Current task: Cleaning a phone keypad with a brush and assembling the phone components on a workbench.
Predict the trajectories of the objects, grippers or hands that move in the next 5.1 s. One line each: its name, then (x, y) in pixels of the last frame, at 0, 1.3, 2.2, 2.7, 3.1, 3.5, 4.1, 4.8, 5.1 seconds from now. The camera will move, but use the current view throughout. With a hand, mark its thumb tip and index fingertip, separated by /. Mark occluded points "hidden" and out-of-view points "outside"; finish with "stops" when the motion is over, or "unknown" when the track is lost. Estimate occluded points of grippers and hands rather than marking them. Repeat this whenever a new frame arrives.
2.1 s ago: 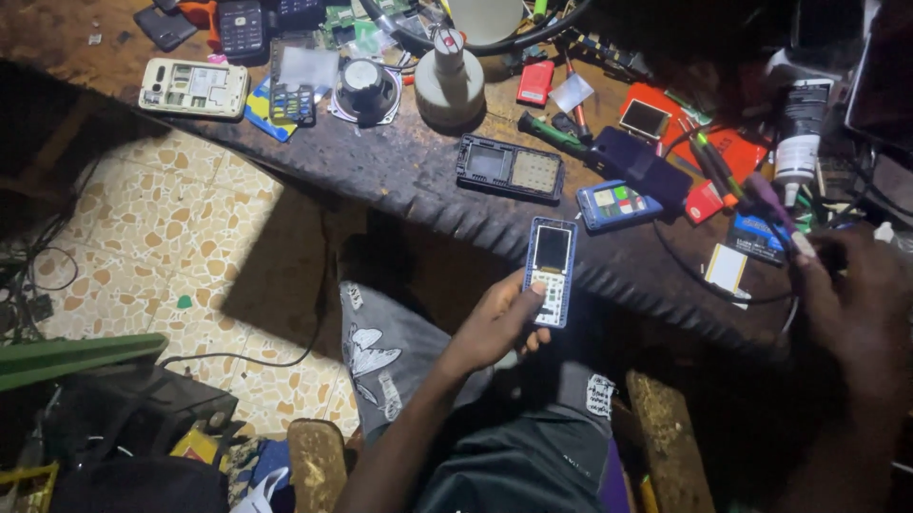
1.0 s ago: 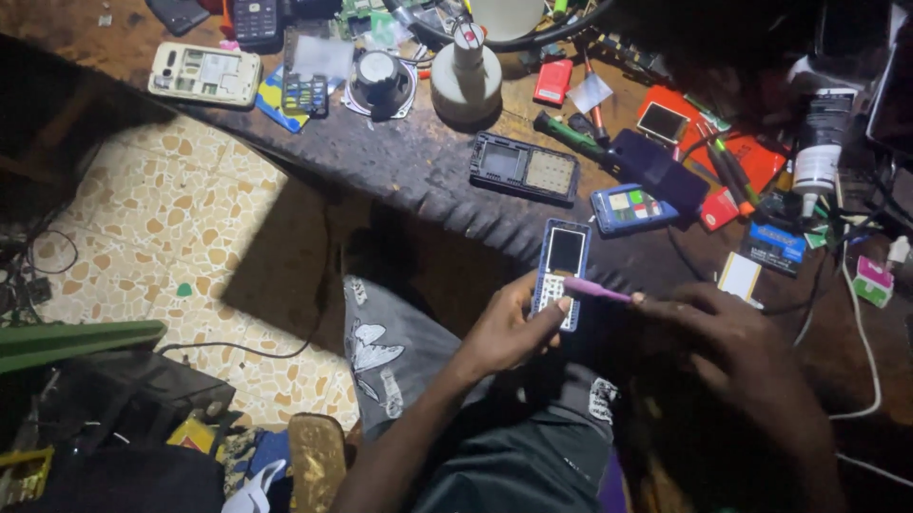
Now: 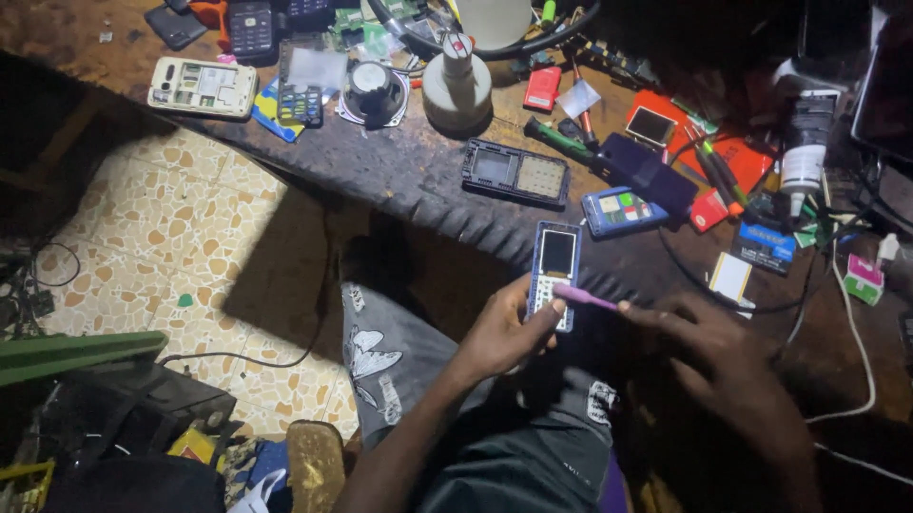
blue keypad phone body: (553, 275) (556, 274) (577, 302) (588, 319) (583, 326) (580, 331) (572, 330) (567, 327) (553, 328)
purple toothbrush: (618, 306) (635, 335) (859, 285) stops
left hand: (561, 305)/(567, 292) (549, 286)/(561, 304) (571, 320)/(582, 333) (578, 328)/(587, 351) (554, 326)/(579, 337) (567, 334)/(564, 356) (557, 339)/(562, 363) (552, 339)/(550, 352) (516, 296)/(570, 295)
right hand: (660, 360)/(622, 310) (681, 384)/(640, 337) (819, 302)/(840, 286) (604, 328)/(593, 321) (595, 334)/(583, 326) (592, 337)/(583, 333) (580, 338)/(568, 332) (574, 368)/(553, 344) (565, 372)/(545, 342)

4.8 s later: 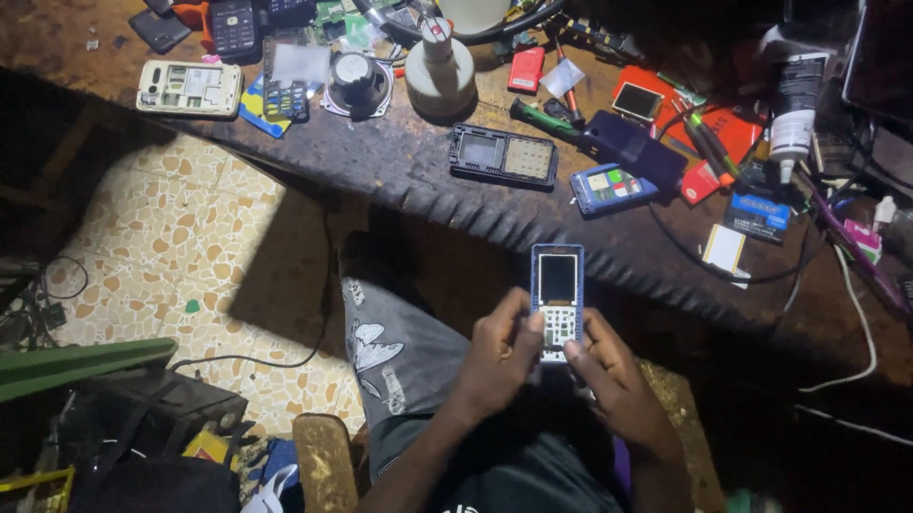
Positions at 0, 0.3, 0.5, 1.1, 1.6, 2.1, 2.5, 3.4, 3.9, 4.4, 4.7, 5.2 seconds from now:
blue keypad phone body: (558, 304) (545, 306) (532, 301) (492, 306) (474, 297) (476, 294) (487, 302) (500, 298) (497, 280) (508, 252) (499, 253) (486, 237)
purple toothbrush: (856, 251) (856, 251) (856, 251) (856, 251) (856, 251) (856, 251) (856, 251) (856, 251) (851, 245) (625, 321) (617, 309) (604, 327)
black phone front cover with keypad: (502, 155) (502, 155) (502, 155) (502, 155) (503, 150) (570, 170) (587, 380) (549, 339) (554, 318) (566, 282) (558, 276) (545, 253)
left hand: (542, 316)/(542, 330) (506, 276)/(561, 273) (496, 260)/(563, 266) (450, 270)/(515, 255) (432, 264)/(493, 248) (462, 262)/(496, 254) (486, 275)/(509, 264) (519, 325)/(551, 271) (519, 307)/(539, 258) (538, 281)/(551, 224) (528, 275)/(538, 221) (526, 248)/(526, 204)
right hand: (566, 344)/(546, 322) (558, 348)/(538, 321) (585, 339)/(557, 343) (542, 182)/(534, 144) (519, 158)/(517, 127) (598, 168)/(574, 168) (606, 389)/(598, 355) (652, 325)/(640, 304) (836, 255)/(852, 228) (638, 353)/(626, 305) (629, 330)/(622, 293) (613, 351)/(612, 327)

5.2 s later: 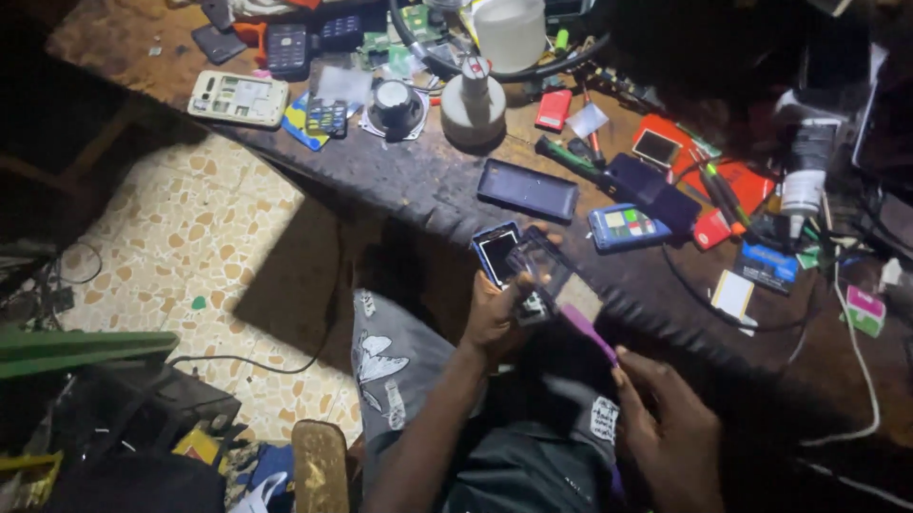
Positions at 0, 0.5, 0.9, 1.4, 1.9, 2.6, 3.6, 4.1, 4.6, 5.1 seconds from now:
blue keypad phone body: (502, 259) (487, 254) (493, 271) (504, 290) (521, 306) (504, 295) (483, 281) (559, 342) (588, 372) (590, 370)
purple toothbrush: (611, 356) (601, 336) (608, 322) (599, 340) (583, 335) (593, 374) (725, 390) (768, 378) (653, 359) (799, 348)
black phone front cover with keypad: (558, 281) (546, 269) (549, 299) (553, 319) (566, 344) (557, 326) (546, 343) (615, 413) (626, 415) (628, 407)
left hand: (540, 274)/(543, 232) (511, 262)/(518, 249) (515, 294)/(534, 245) (521, 312)/(541, 262) (537, 330)/(564, 278) (524, 320)/(549, 271) (491, 322)/(545, 266) (569, 413)/(636, 339) (632, 401)/(640, 363) (634, 410)/(640, 359)
right hand: (616, 381)/(617, 357) (599, 357)/(601, 335) (610, 341)/(611, 327) (604, 360)/(603, 342) (596, 366)/(588, 347) (596, 399)/(593, 385) (731, 407)/(740, 392) (769, 408)/(771, 376) (700, 422)/(680, 371) (809, 381)/(820, 357)

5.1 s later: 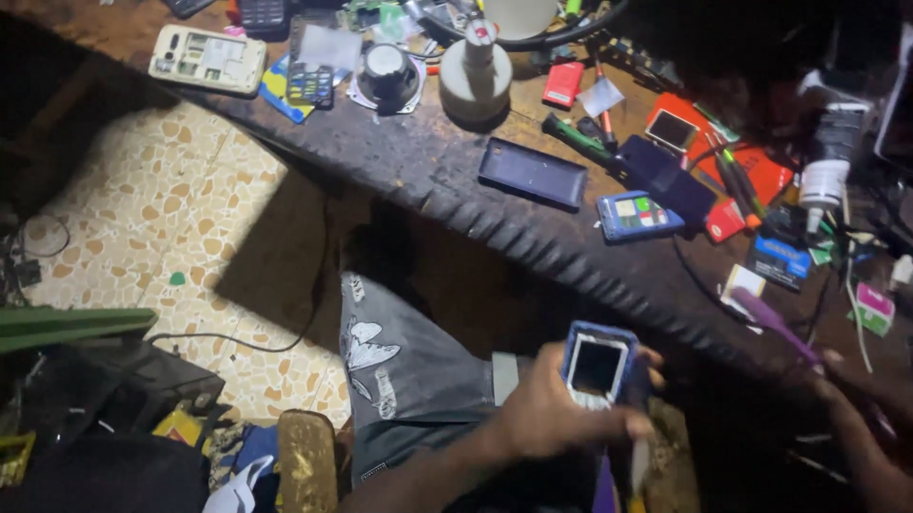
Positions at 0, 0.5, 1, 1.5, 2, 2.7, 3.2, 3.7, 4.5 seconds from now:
blue keypad phone body: (596, 379) (619, 399) (600, 356) (615, 386) (607, 411) (557, 344) (552, 318) (549, 323) (555, 342)
purple toothbrush: (813, 359) (878, 296) (867, 351) stops
black phone front cover with keypad: (636, 420) (673, 426) (651, 386) (749, 397) (840, 328) (644, 369) (566, 336) (561, 333) (565, 344)
left hand: (644, 428)/(648, 367) (684, 461)/(684, 375) (657, 379)/(651, 328) (569, 324)/(652, 334) (564, 347)/(654, 372) (518, 297)/(587, 311) (524, 310)/(599, 318) (534, 319)/(568, 278) (536, 309)/(562, 314)
right hand: (814, 388)/(827, 364) (883, 296)/(842, 308) (665, 443)/(687, 352) (779, 485)/(707, 343) (782, 364)/(767, 362) (631, 383)/(651, 341) (564, 371)/(591, 315) (560, 377)/(572, 322) (554, 360)/(561, 324)

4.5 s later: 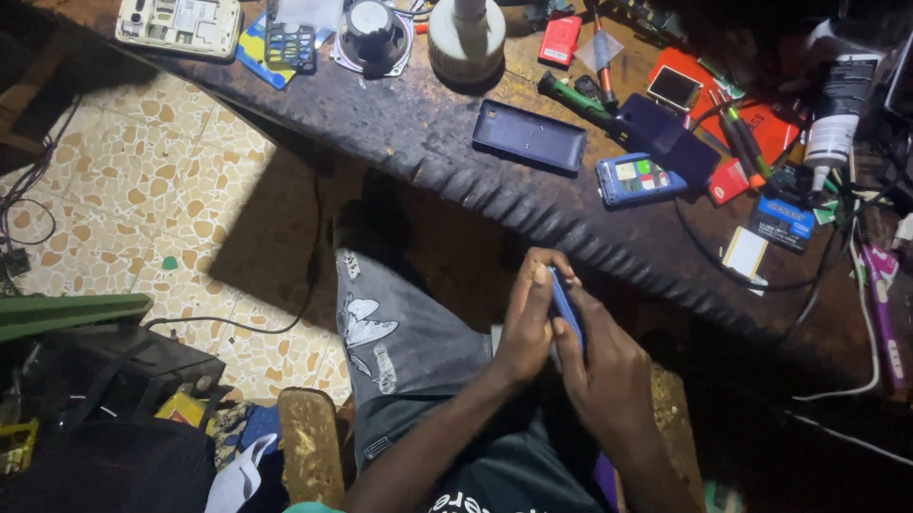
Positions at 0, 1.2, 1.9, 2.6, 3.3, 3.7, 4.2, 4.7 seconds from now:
blue keypad phone body: (564, 308) (559, 301) (537, 301) (554, 307) (566, 331) (541, 305) (539, 309) (542, 321)
black phone front cover with keypad: (573, 309) (552, 309) (537, 301) (550, 307) (563, 336) (538, 305) (535, 309) (540, 321)
left hand: (545, 274)/(570, 279) (533, 267)/(550, 274) (521, 249)/(525, 234) (551, 260)/(564, 271) (579, 311)/(572, 310) (544, 268)/(554, 277) (538, 272)/(548, 279) (521, 278)/(549, 286)
right hand: (562, 327)/(569, 290) (553, 315)/(560, 297) (566, 332)/(561, 348) (577, 327)/(589, 356) (593, 303)/(613, 350) (543, 332)/(577, 360) (545, 326)/(560, 359) (550, 322)/(559, 339)

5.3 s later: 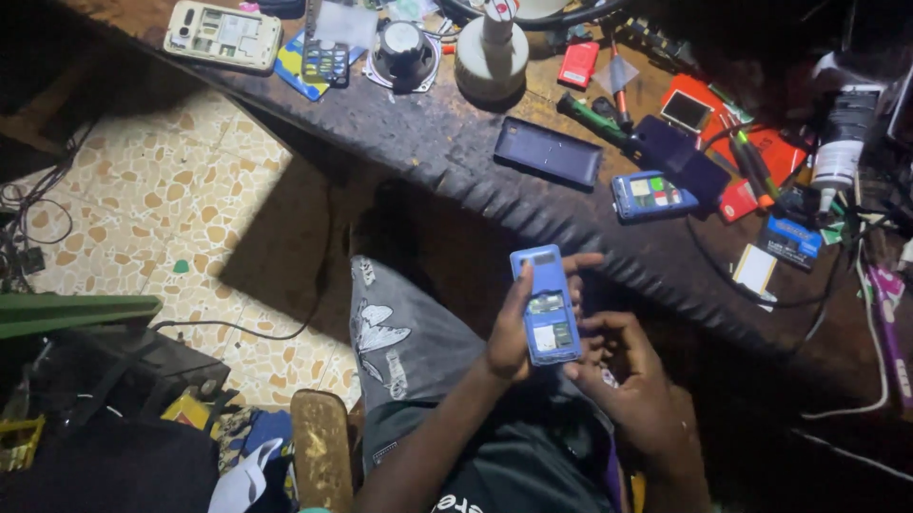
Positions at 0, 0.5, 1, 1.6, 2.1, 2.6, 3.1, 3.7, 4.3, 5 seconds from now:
blue keypad phone body: (545, 304) (555, 316) (542, 309) (538, 310) (540, 306) (501, 297) (508, 288) (558, 304) (550, 289) (523, 289)
red phone battery: hidden hidden hidden hidden hidden outside (565, 330) (560, 334) (547, 332) (529, 321)
left hand: (530, 265)/(596, 258) (531, 274)/(600, 280) (518, 266)/(574, 285) (512, 270)/(574, 276) (518, 280)/(576, 277) (479, 278)/(531, 260) (484, 255)/(546, 250) (546, 275)/(596, 288) (557, 288)/(582, 284) (550, 299)/(551, 276)
right hand: (569, 365)/(583, 327) (569, 343)/(575, 338) (591, 322)/(588, 327) (678, 178)/(702, 140) outside outside (560, 338)/(567, 301) (559, 327)/(557, 306) (556, 334)/(554, 310) (764, 309)/(787, 285)

